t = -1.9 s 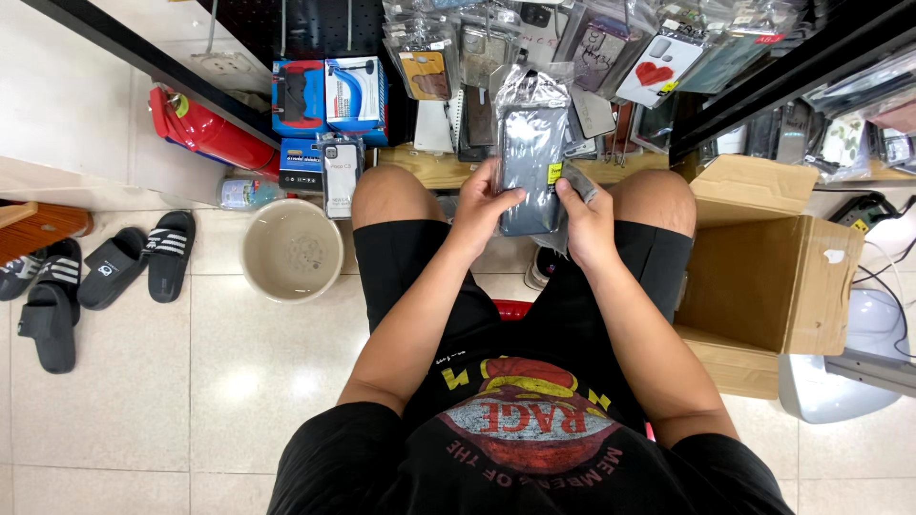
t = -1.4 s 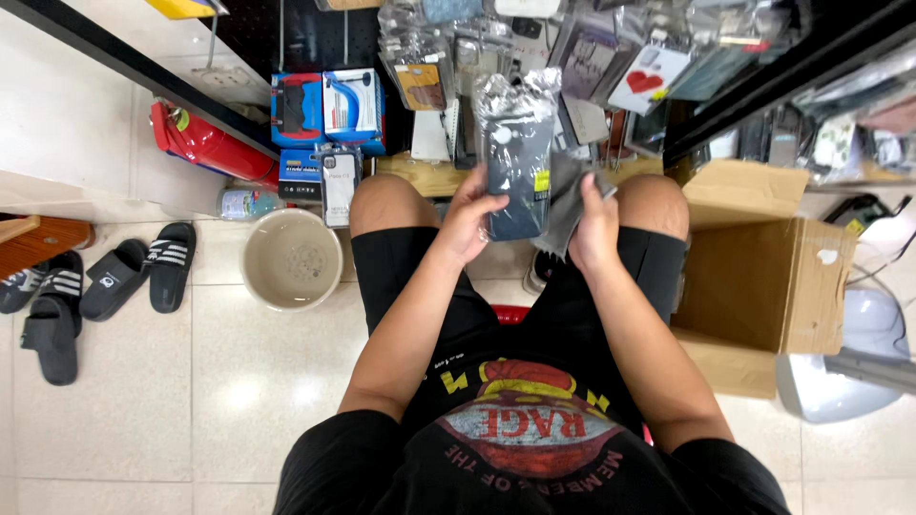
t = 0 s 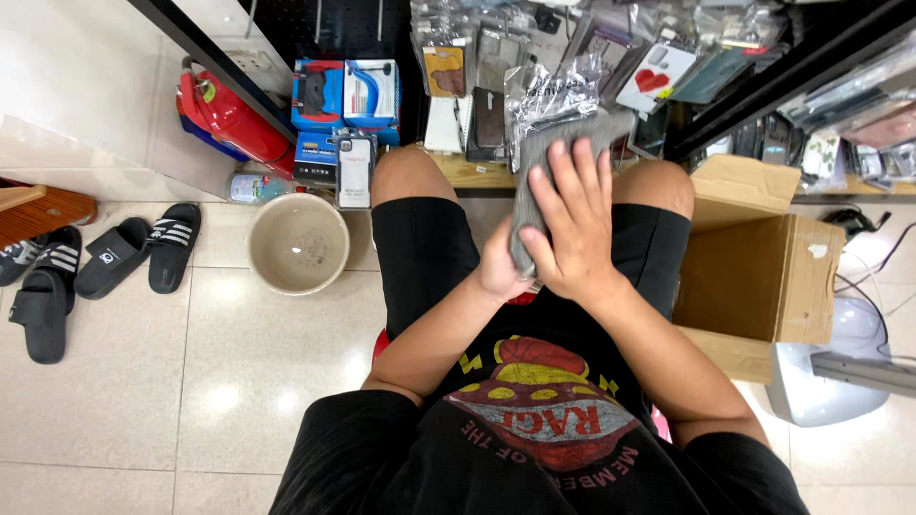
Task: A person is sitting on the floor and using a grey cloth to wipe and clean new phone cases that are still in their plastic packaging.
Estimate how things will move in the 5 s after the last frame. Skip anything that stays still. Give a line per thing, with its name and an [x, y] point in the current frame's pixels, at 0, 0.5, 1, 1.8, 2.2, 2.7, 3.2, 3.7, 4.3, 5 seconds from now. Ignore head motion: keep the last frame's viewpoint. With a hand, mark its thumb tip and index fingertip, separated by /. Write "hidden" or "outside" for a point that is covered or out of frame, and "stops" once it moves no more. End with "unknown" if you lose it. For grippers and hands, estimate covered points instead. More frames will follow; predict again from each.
dark phone case in clear plastic packaging: [551, 160] [531, 152] [558, 178] [541, 182] [488, 159] [527, 172] [502, 163] [512, 170] [510, 160] [517, 199]
grey cloth: [561, 179] [529, 208] [561, 176] [575, 170] [531, 225] [561, 193] [605, 190] [603, 182] [580, 214] [571, 223]
left hand: [519, 196]/[539, 203] [485, 177]/[528, 171] [526, 202]/[564, 197] [535, 216]/[544, 166] [477, 183]/[478, 147] [526, 198]/[522, 153] [506, 189]/[467, 140] [517, 194]/[487, 161] [513, 183]/[484, 158] [544, 199]/[517, 136]
right hand: [520, 233]/[528, 170] [500, 259]/[511, 198] [544, 198]/[554, 135] [562, 186]/[589, 126] [540, 223]/[555, 174] [581, 173]/[588, 125] [622, 187]/[611, 161] [625, 176]/[603, 162] [601, 188]/[575, 189] [577, 210]/[571, 186]

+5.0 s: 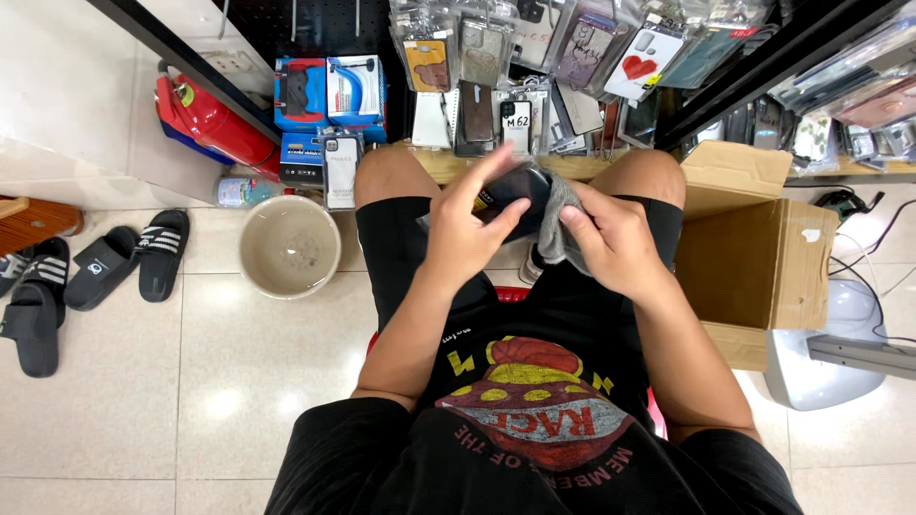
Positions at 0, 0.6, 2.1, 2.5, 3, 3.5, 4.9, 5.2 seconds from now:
dark phone case in clear plastic packaging: [504, 200] [511, 225] [518, 181] [560, 255] [526, 142] [502, 168] [529, 210] [515, 207]
grey cloth: [561, 222] [545, 204] [613, 176] [609, 156] [595, 181] [624, 181] [517, 208] [587, 224]
left hand: [531, 200]/[501, 136] [516, 202]/[501, 187] [448, 182]/[446, 144] [505, 220]/[534, 191] [499, 201]/[477, 128] [522, 192]/[521, 189] [528, 213]/[532, 190] [516, 206]/[514, 178]
right hand: [566, 208]/[560, 184] [574, 196]/[567, 151] [622, 167]/[615, 143] [640, 156]/[632, 135] [640, 179]/[606, 149] [642, 194]/[653, 152] [484, 272]/[462, 227] [637, 233]/[612, 184]

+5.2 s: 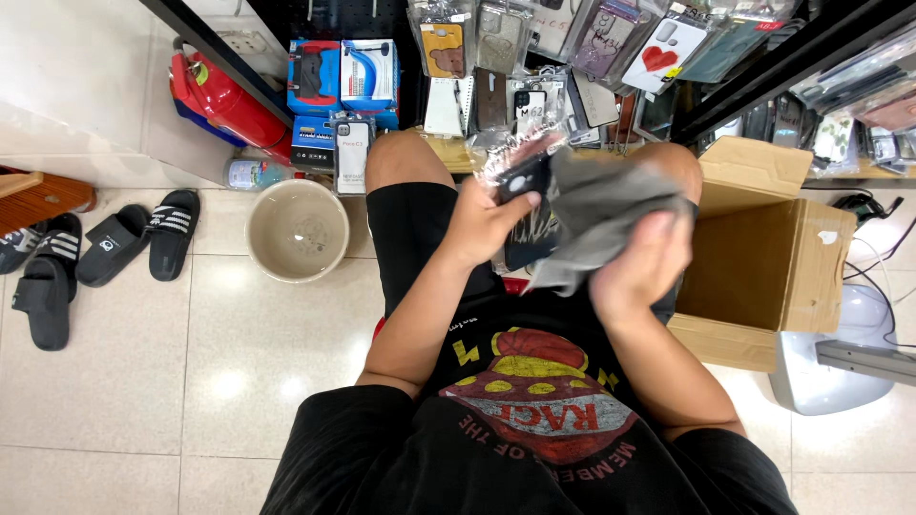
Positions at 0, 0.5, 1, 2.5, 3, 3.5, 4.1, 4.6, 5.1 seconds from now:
dark phone case in clear plastic packaging: [527, 200] [527, 219] [525, 188] [513, 167] [528, 172] [537, 180] [517, 189] [527, 184] [526, 229]
grey cloth: [601, 217] [550, 191] [537, 220] [545, 244] [530, 224] [545, 199] [633, 174] [527, 250] [567, 229]
left hand: [528, 199]/[527, 171] [537, 227]/[554, 207] [481, 183]/[520, 139] [498, 158]/[495, 139] [453, 177]/[516, 169] [476, 197]/[528, 172] [491, 216]/[486, 136] [475, 238]/[506, 198] [526, 253]/[530, 170]
right hand: [652, 228]/[628, 178] [532, 218]/[520, 164] [493, 256]/[487, 220] [579, 238]/[567, 210] [505, 278]/[495, 236] [491, 272]/[491, 186] [666, 171]/[660, 118] [485, 304]/[471, 240] [564, 211]/[562, 149]

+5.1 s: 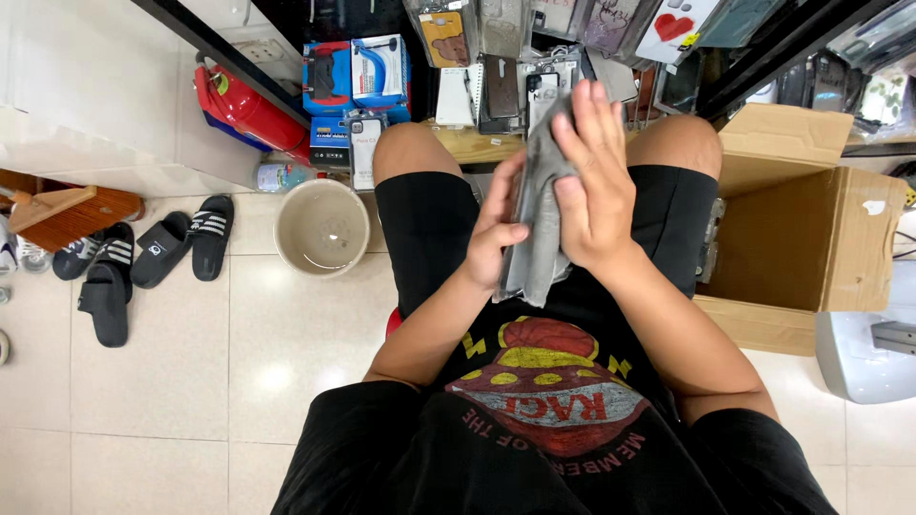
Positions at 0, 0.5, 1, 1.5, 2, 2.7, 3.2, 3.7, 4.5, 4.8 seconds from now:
dark phone case in clear plastic packaging: [524, 207] [500, 184] [514, 213] [490, 190] [485, 186] [483, 201] [478, 235] [438, 184] [490, 214] [479, 211]
grey cloth: [548, 200] [571, 171] [586, 193] [578, 188] [570, 198] [538, 204] [546, 272] [593, 221] [578, 193] [575, 192]
left hand: [523, 231]/[526, 147] [500, 189]/[504, 130] [495, 233]/[523, 166] [470, 211]/[510, 147] [458, 186]/[493, 138] [453, 226]/[475, 157] [449, 252]/[501, 215] [425, 181]/[474, 131] [474, 204]/[495, 188] [456, 200]/[481, 183]
right hand: [551, 183]/[545, 120] [618, 120]/[577, 127] [622, 130]/[589, 143] [604, 155]/[594, 154] [584, 166]/[584, 140] [578, 176]/[595, 131] [560, 263]/[541, 252] [606, 183]/[592, 175] [609, 204]/[590, 191] [596, 207]/[591, 193]

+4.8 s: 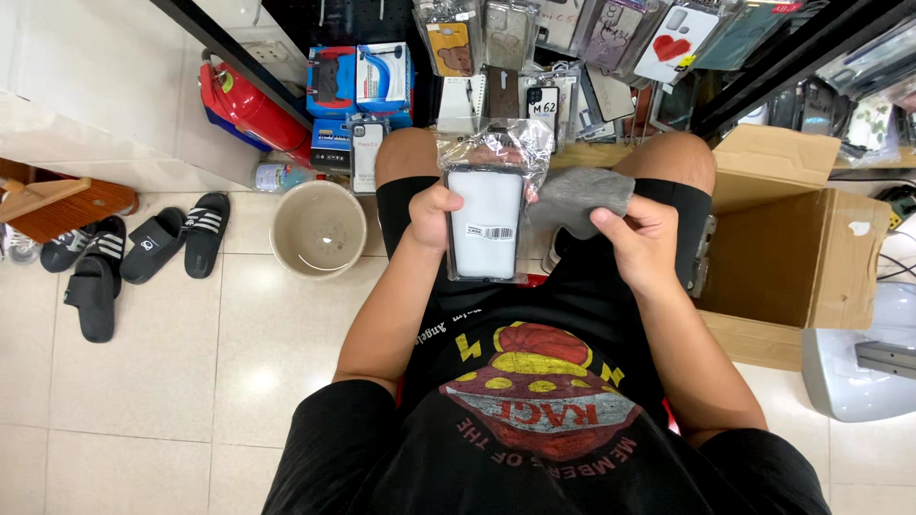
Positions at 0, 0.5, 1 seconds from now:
left hand: [462, 203]/[488, 187] [464, 210]/[489, 197] [444, 183]/[493, 145]
right hand: [599, 216]/[594, 202] [601, 164]/[593, 169] [620, 169]/[607, 161]

